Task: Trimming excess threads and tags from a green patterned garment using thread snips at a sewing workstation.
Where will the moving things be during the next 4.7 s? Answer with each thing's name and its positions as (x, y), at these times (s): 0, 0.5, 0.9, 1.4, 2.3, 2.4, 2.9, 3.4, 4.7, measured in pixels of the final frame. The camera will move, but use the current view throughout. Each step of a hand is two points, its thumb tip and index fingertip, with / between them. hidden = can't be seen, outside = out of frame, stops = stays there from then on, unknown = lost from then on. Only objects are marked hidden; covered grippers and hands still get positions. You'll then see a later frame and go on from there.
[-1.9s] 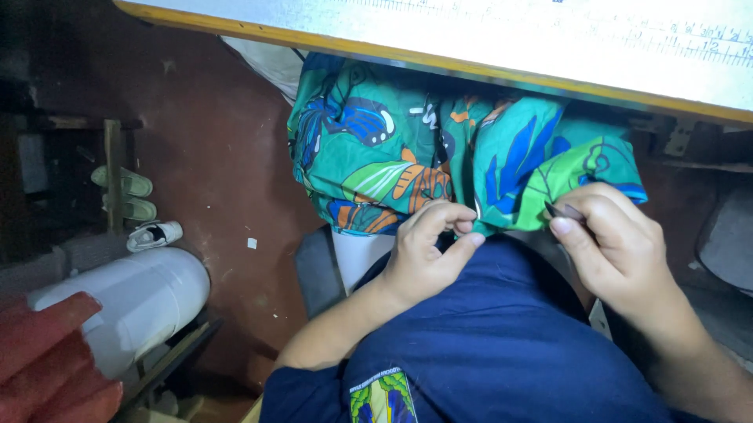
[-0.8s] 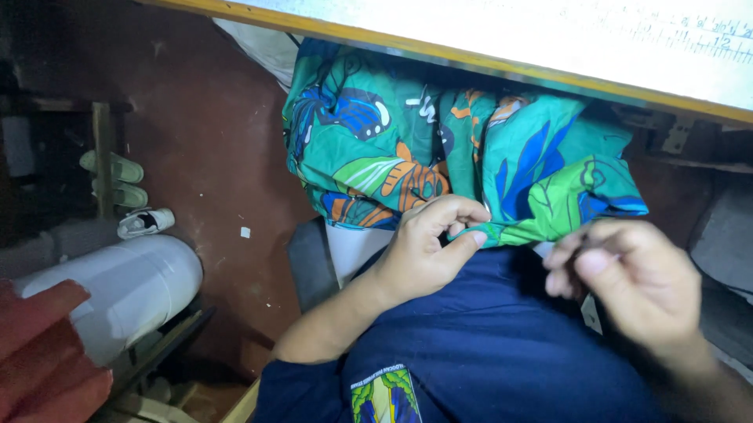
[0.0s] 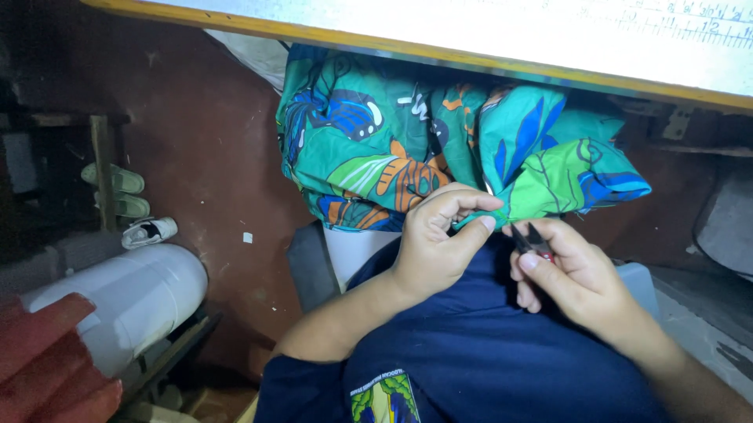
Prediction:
red and black thread snips: (534, 246) (526, 239) (531, 236) (531, 235) (524, 232) (523, 232) (522, 232) stops
left hand: (487, 217)/(498, 205) (490, 215)/(494, 199) (492, 215)/(497, 198) (494, 213)/(498, 197) (489, 211)/(490, 191) (488, 211)/(489, 191) (486, 211)/(487, 191) (485, 209)/(488, 189) (478, 212)/(483, 196)
right hand: (526, 259)/(509, 233) (520, 252)/(511, 221) (523, 249)/(516, 216) (525, 246)/(517, 217) (518, 237)/(513, 212) (517, 237)/(511, 212) (514, 237)/(509, 211) (514, 234)/(509, 210) (505, 242)/(502, 212)

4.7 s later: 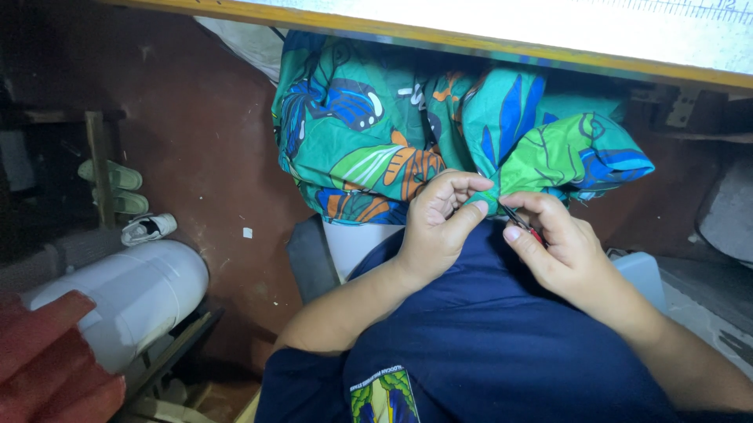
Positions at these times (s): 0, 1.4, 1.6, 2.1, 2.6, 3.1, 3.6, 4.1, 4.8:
red and black thread snips: (524, 224) (520, 220) (520, 220) (521, 220) (520, 220) (519, 219) (517, 219) (506, 239) (524, 207)
left hand: (484, 203)/(489, 185) (484, 201)/(488, 179) (483, 200)/(488, 178) (482, 200)/(487, 183) (481, 200)/(485, 183) (480, 199)/(485, 182) (479, 195)/(485, 178) (479, 187)/(483, 168) (471, 191)/(479, 174)
right hand: (511, 233)/(508, 202) (504, 221)/(498, 192) (505, 221)/(500, 194) (509, 230)/(504, 198) (508, 229)/(502, 197) (506, 230)/(501, 197) (504, 231)/(501, 195) (484, 241)/(474, 210) (517, 214)/(508, 187)

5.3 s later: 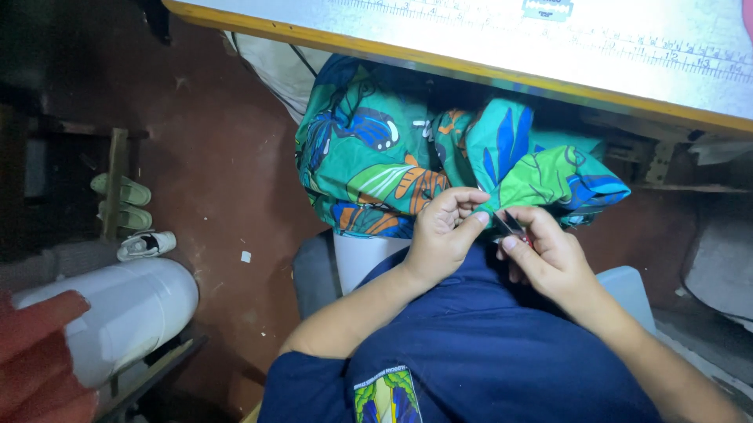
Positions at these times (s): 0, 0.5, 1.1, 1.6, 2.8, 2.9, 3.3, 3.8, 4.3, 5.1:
red and black thread snips: (516, 231) (524, 242) (517, 244) (520, 243) (519, 235) (519, 235) (515, 232) (514, 236) (529, 201) (519, 199)
left hand: (485, 214)/(486, 194) (480, 208)/(491, 185) (481, 209)/(482, 184) (483, 211)/(483, 184) (483, 212)/(486, 186) (481, 212)/(484, 188) (481, 213)/(485, 190) (483, 215)/(488, 191) (482, 213)/(474, 181) (484, 219)/(475, 176)
right hand: (508, 239)/(499, 218) (530, 228)/(499, 228) (515, 216)/(487, 233) (519, 211)/(490, 230) (518, 207)/(493, 231) (519, 211)/(492, 230) (514, 216)/(491, 226) (506, 218)/(493, 233) (523, 209)/(523, 174) (511, 203)/(519, 176)

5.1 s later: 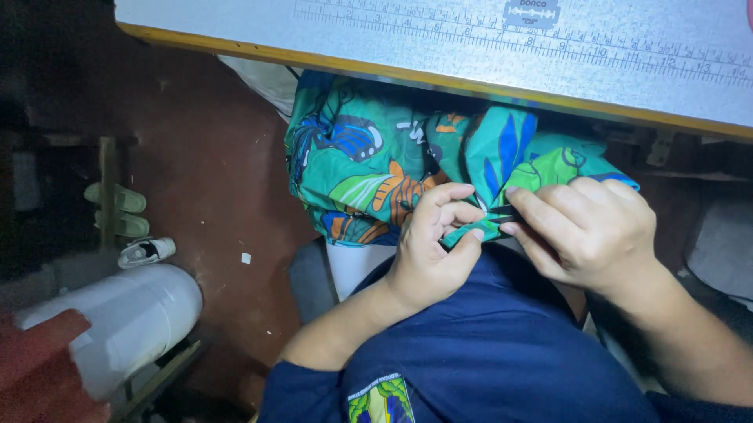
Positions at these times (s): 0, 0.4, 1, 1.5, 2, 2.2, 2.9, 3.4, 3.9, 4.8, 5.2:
red and black thread snips: (514, 215) (514, 213) (517, 215) (517, 216) (521, 213) (537, 216) (532, 212) (517, 210) (512, 215) stops
left hand: (478, 234)/(468, 189) (480, 233)/(470, 188) (479, 233)/(467, 188) (480, 233)/(467, 190) (480, 232)/(468, 189) (476, 229)/(462, 187) (481, 221)/(485, 207) (479, 221)/(483, 205) stops
right hand: (506, 219)/(513, 190) (506, 225)/(509, 196) (509, 220)/(516, 193) (510, 222)/(517, 193) (514, 219)/(522, 192) (523, 224)/(524, 185) (509, 207)/(502, 180) (506, 213)/(511, 192) (502, 220)/(507, 199) stops

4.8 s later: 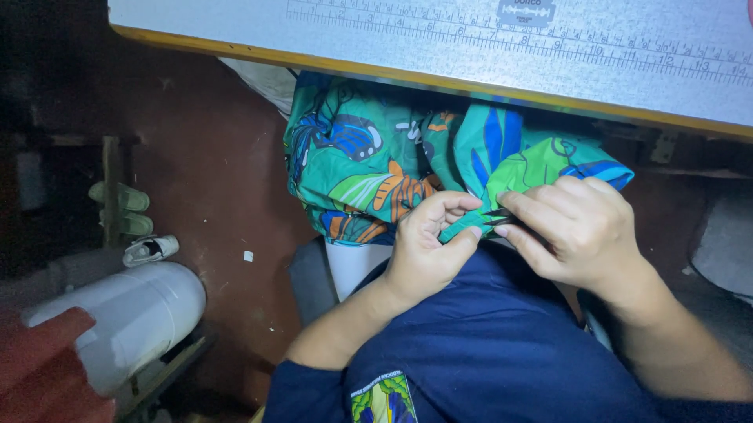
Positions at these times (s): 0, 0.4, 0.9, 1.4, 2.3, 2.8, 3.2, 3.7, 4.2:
left hand: (478, 228)/(477, 204) (477, 229)/(474, 206) (478, 230)/(478, 208) (479, 229)/(478, 208) (475, 225)/(476, 206) (475, 225)/(474, 205) (474, 224)/(468, 191) (473, 225)/(463, 184) (475, 227)/(463, 185)

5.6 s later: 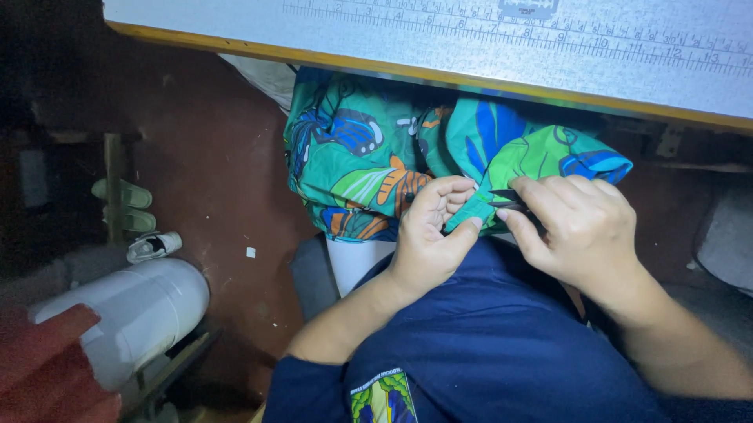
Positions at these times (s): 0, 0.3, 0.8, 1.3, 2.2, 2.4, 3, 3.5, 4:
red and black thread snips: (514, 200) (513, 197) (514, 198) (512, 199) (509, 200) (508, 201) (508, 202) (507, 203) (500, 207)
right hand: (504, 204)/(517, 189) (503, 203)/(516, 187) (502, 211)/(510, 186) (502, 209)/(512, 187) (500, 209)/(510, 188) (499, 210)/(507, 187) (496, 210)/(506, 187) (497, 210)/(507, 189) (490, 214)/(499, 189)

